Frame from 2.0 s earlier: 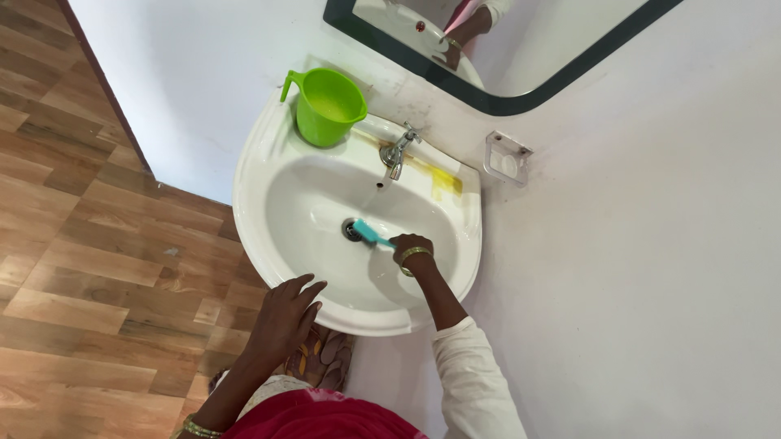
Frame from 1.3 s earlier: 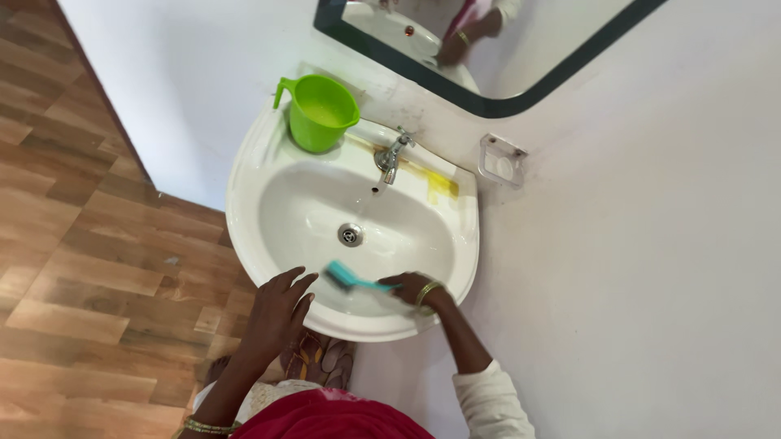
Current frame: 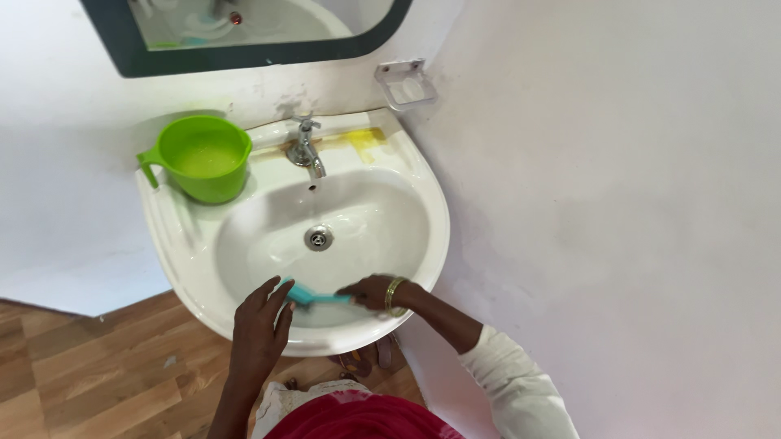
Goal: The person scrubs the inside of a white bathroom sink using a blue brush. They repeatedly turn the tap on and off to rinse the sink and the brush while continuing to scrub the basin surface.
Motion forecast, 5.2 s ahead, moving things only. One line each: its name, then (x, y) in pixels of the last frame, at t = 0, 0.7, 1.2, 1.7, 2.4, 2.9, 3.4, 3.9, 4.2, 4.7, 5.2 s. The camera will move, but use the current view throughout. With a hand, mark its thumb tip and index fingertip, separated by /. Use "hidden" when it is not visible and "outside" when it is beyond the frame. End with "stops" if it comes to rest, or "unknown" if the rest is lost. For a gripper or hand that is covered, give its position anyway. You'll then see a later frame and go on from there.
blue scrub brush: (317, 298) (272, 280) (321, 271) (361, 232) (307, 279) (354, 238) (363, 230) (365, 228) (327, 253) (339, 251) (376, 229)
left hand: (293, 304)/(291, 282) (289, 299)/(288, 276) (300, 294)/(300, 271) (303, 297)/(304, 275) (296, 299)/(297, 276) (296, 299)/(297, 278) (296, 304)/(296, 283) (284, 313)/(284, 289) (288, 319)/(287, 295) (290, 332)/(283, 307) (312, 336)/(304, 315)
right hand: (360, 300)/(341, 291) (311, 305)/(300, 290) (341, 295)/(335, 278) (375, 253)/(370, 235) (342, 293)/(326, 282) (370, 260)/(367, 245) (373, 254)/(372, 241) (378, 249)/(377, 240) (347, 272)/(341, 261) (367, 252)/(356, 251) (402, 239)/(389, 229)

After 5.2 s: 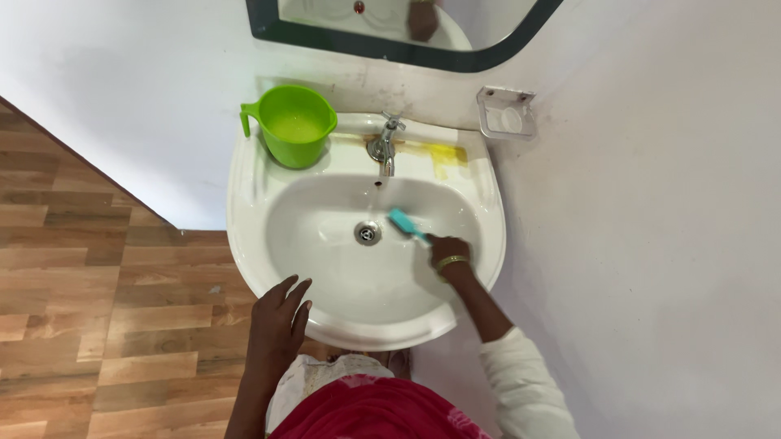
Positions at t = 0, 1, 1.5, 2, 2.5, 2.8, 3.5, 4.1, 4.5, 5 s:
blue scrub brush: (414, 232) (372, 242) (338, 264) (344, 271) (407, 261) (364, 239) (422, 212) (365, 232) (400, 253) (366, 229)
left hand: (308, 302)/(308, 280) (338, 308)/(335, 286) (350, 306)/(349, 282) (361, 304)/(360, 281) (339, 310)/(337, 287) (346, 302)/(347, 280) (360, 300)/(363, 279) (378, 305)/(377, 284) (383, 294)/(382, 273) (398, 279)/(398, 262)
right hand: (435, 251)/(427, 236) (399, 268)/(387, 248) (375, 283)/(365, 269) (377, 288)/(365, 272) (439, 274)/(426, 263) (385, 268)/(382, 249) (449, 225)/(434, 214) (395, 249)/(384, 234) (425, 255)/(410, 248) (392, 246)/(381, 232)

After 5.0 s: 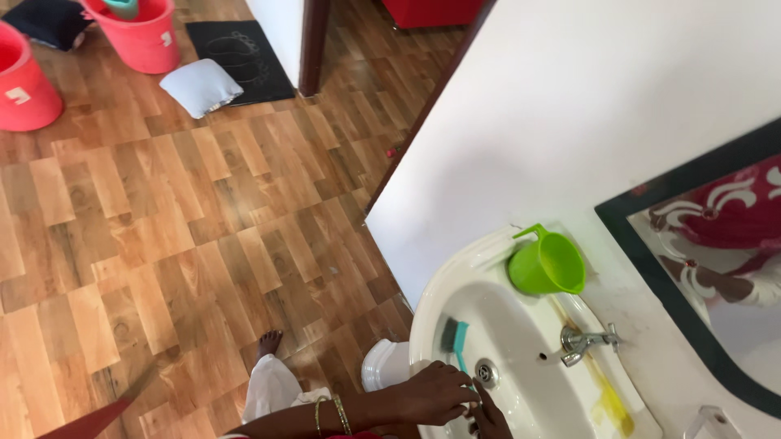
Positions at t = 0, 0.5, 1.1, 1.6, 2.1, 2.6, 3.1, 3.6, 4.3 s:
blue scrub brush: (460, 355) (446, 352) (459, 349) (443, 408) (443, 429) (450, 408) (460, 416) (424, 315) (459, 390)
left hand: (464, 413)/(475, 403) (426, 373)/(436, 358) (436, 347)/(433, 348) (427, 399)/(418, 390) (424, 410)/(419, 405) (431, 401)/(425, 396) (434, 416)/(430, 413) (398, 330)/(397, 331) (435, 389)/(432, 387)
right hand: (465, 389)/(465, 371) (432, 363)/(437, 351) (477, 388)/(482, 373) (481, 398)/(488, 382) (485, 396)/(492, 380) (495, 399)/(505, 383) (505, 402)/(523, 388) stops

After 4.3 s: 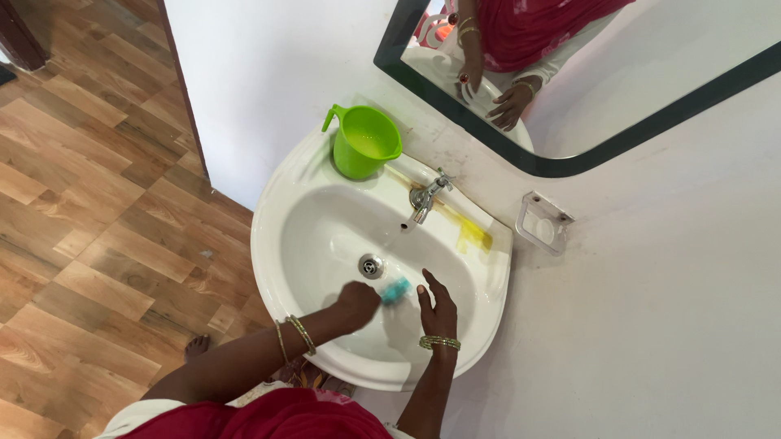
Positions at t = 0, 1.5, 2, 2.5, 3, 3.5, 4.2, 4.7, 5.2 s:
blue scrub brush: (386, 296) (322, 252) (391, 324) (404, 327) (344, 247) (358, 248) (395, 322) (386, 297) (385, 290)
left hand: (365, 306)/(362, 307) (314, 276)/(315, 277) (360, 330)/(359, 328) (382, 336)/(376, 336) (326, 265)/(324, 265) (338, 272)/(337, 272) (366, 325)/(364, 323) (366, 308)/(361, 305) (359, 303)/(358, 304)
right hand: (420, 286)/(426, 270) (426, 290)/(439, 272) (423, 286)/(432, 268) (423, 284)/(431, 267) (421, 285)/(427, 267) (426, 292)/(433, 275) (401, 283)/(406, 265) (412, 289)/(418, 272) (414, 293)/(420, 277)

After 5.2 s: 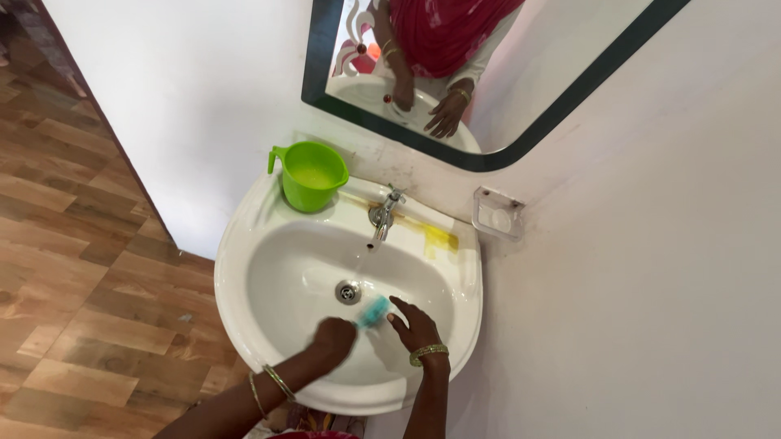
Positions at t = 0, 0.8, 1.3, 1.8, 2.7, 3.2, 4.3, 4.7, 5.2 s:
blue scrub brush: (366, 318) (317, 292) (314, 301) (358, 342) (321, 272) (311, 331) (346, 330) (348, 318) (352, 311)
left hand: (342, 338)/(342, 339) (309, 316)/(307, 309) (301, 318)/(301, 320) (335, 353)/(336, 353) (304, 296)/(302, 296) (287, 332)/(284, 331) (324, 357)/(318, 328) (341, 373)/(331, 335) (298, 317)/(287, 283)
right hand: (390, 316)/(393, 298) (395, 322)/(398, 303) (388, 326)/(395, 307) (376, 340)/(384, 321) (364, 349)/(376, 330) (369, 351)/(381, 331) (332, 341)/(330, 329) (335, 345)/(334, 327) (357, 356)/(364, 323)

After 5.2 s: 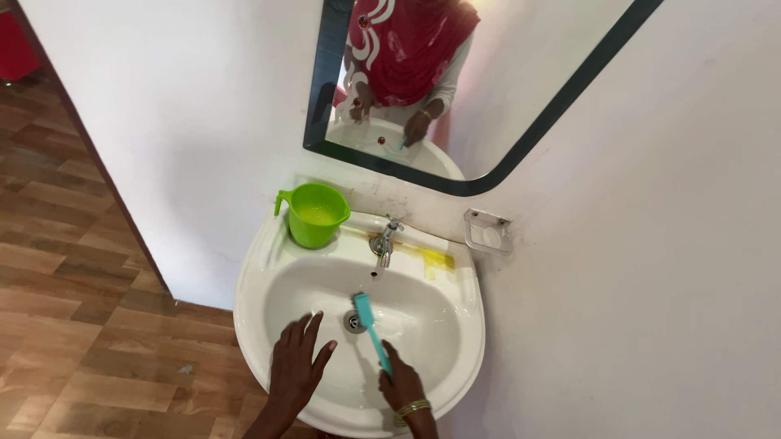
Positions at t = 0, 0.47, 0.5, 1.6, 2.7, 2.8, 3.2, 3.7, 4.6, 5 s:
blue scrub brush: (372, 332) (341, 339) (348, 334) (359, 320) (395, 317) (395, 340) (329, 318) (360, 310) (371, 286) (388, 286)
left hand: (333, 344)/(319, 313) (314, 333)/(305, 301) (311, 331)/(304, 298) (302, 325)/(297, 298) (290, 321)/(286, 297) (286, 316)/(283, 293) (281, 316)/(280, 296) (277, 316)/(276, 296) (276, 323)/(275, 303) (291, 327)/(292, 306)
right hand: (384, 374)/(385, 341) (358, 369)/(354, 346) (364, 368)/(359, 345) (368, 359)/(368, 326) (409, 343)/(405, 322) (408, 363)/(397, 345) (346, 347)/(339, 325) (371, 336)/(367, 318) (390, 305)/(379, 293) (413, 307)/(400, 293)

